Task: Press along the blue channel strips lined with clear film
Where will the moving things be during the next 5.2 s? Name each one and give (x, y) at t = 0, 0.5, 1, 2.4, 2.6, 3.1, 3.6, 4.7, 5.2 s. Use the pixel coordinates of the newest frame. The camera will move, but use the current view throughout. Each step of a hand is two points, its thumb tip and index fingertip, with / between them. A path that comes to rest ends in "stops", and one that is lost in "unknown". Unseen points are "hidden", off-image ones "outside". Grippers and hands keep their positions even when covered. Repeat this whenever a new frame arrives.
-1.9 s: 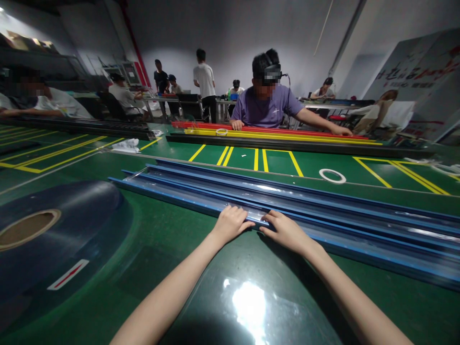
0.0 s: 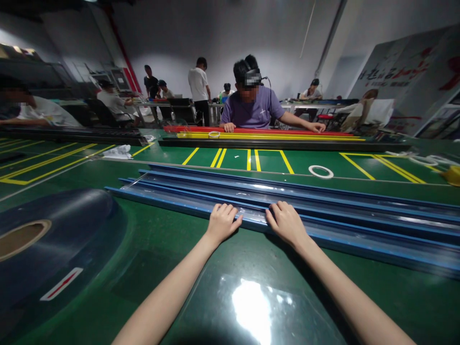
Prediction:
left hand: (242, 215)/(237, 216) (246, 221)/(239, 220) (247, 221)/(239, 224) (252, 226)/(243, 221) stops
right hand: (267, 211)/(271, 213) (279, 213)/(281, 215) stops

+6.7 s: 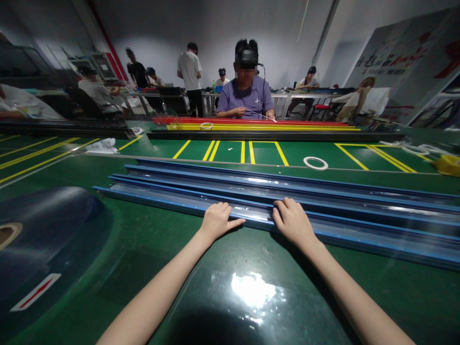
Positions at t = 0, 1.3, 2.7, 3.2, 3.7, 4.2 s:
blue channel strip lined with clear film: (254, 216) (250, 215) (268, 222) (276, 223) stops
left hand: (244, 219)/(228, 217) (240, 217)/(233, 213) (231, 210)/(228, 213) (238, 216)/(233, 215) (240, 222)/(231, 217) (241, 222)/(231, 216)
right hand: (274, 209)/(274, 209) (260, 206)/(262, 205) (285, 212)/(282, 212) (301, 215)/(296, 212) stops

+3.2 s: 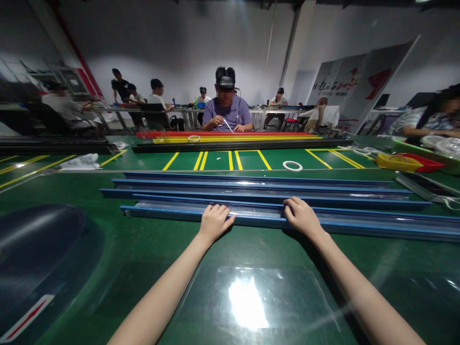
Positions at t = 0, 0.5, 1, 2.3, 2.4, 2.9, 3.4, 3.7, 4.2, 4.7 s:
blue channel strip lined with clear film: (267, 217) (268, 217) (268, 217) (271, 215) (271, 215) (275, 218) (278, 218) (280, 219) (276, 220) (275, 219)
left hand: (235, 215)/(229, 215) (237, 220)/(228, 218) (237, 220)/(227, 217) (235, 217)/(226, 218) (236, 217)/(225, 218) (235, 217)/(225, 218) (235, 217)/(228, 219) (236, 222)/(227, 220) (216, 224)/(205, 221) (216, 223)/(203, 224)
right hand: (287, 207)/(283, 206) (287, 207)/(283, 206) (286, 208)/(282, 207) (244, 203)/(246, 204) (243, 202)/(246, 204) (248, 204)/(246, 205) (249, 204)/(249, 205) (254, 205)/(254, 207) (265, 209)/(264, 210) (265, 209)/(265, 210)

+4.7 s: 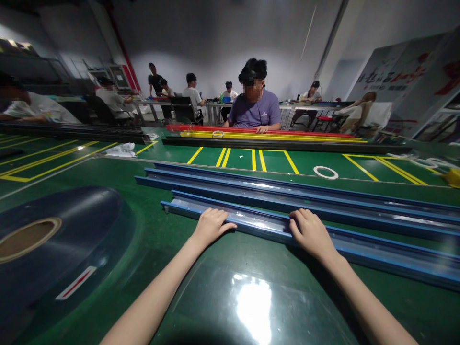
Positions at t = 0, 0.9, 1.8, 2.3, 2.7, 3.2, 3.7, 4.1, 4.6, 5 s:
blue channel strip lined with clear film: (303, 234) (302, 236) (300, 238) (296, 246) (290, 259) (287, 262) (285, 259) (285, 261) stops
left hand: (237, 226)/(223, 224) (237, 224)/(224, 222) (229, 219)/(224, 226) (228, 228)/(223, 236) (225, 238)/(221, 246) (212, 232)/(208, 242) (195, 225)/(193, 234) (194, 227)/(194, 235) (188, 226)/(189, 233) (183, 223)/(185, 230)
right hand: (292, 220)/(291, 220) (272, 220)/(271, 214) (251, 221)/(256, 218) (254, 228)/(255, 226) (248, 239)/(253, 237) stops

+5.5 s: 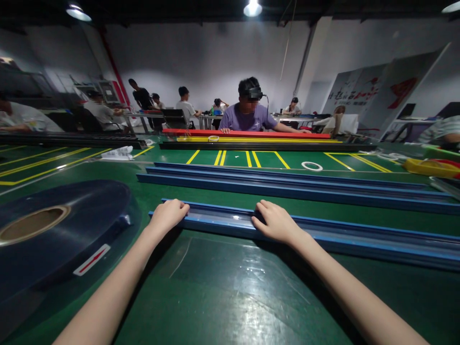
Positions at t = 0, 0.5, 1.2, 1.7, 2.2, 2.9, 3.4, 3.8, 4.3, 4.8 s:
blue channel strip lined with clear film: (293, 231) (295, 232) (298, 229) (285, 220) (277, 211) (272, 206) (266, 205) (262, 202) (261, 201) (266, 202)
left hand: (186, 207)/(185, 217) (217, 209)/(217, 207) (282, 243)/(273, 212) (256, 224)/(250, 203) (225, 209)/(225, 192) (245, 206)/(245, 190) (219, 200)/(222, 186) (217, 198)/(219, 185) (212, 195)/(210, 182) (228, 197)/(229, 184)
right hand: (254, 217)/(257, 216) (254, 216)/(258, 216) (300, 244)/(291, 212) (301, 232)/(297, 206) (319, 222)/(315, 203) (292, 211)/(293, 195) (274, 211)/(277, 193) (278, 206)/(279, 191) (278, 205)/(280, 190) (302, 208)/(301, 193)

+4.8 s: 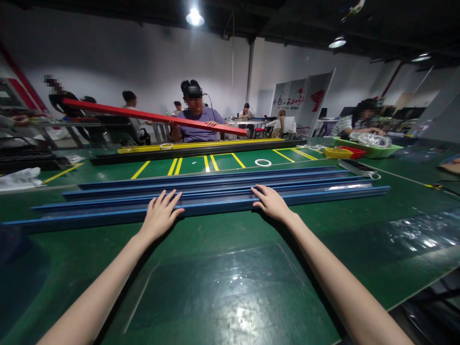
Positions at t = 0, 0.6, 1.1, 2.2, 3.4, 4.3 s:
blue channel strip lined with clear film: (223, 204) (223, 203) (225, 196) (230, 190) stops
blue channel strip lined with clear film: (218, 178) (218, 178) (218, 178) (226, 174) (224, 175) (224, 159)
left hand: (181, 207)/(181, 193) (181, 205)/(183, 192) (182, 200)/(184, 189) (209, 174)/(207, 170) (213, 175)/(209, 171) (211, 161)/(208, 150)
right hand: (254, 202)/(253, 189) (253, 199)/(250, 186) (250, 194)/(248, 183) (246, 170)/(247, 166) (234, 174)/(234, 171) (238, 163)/(235, 153)

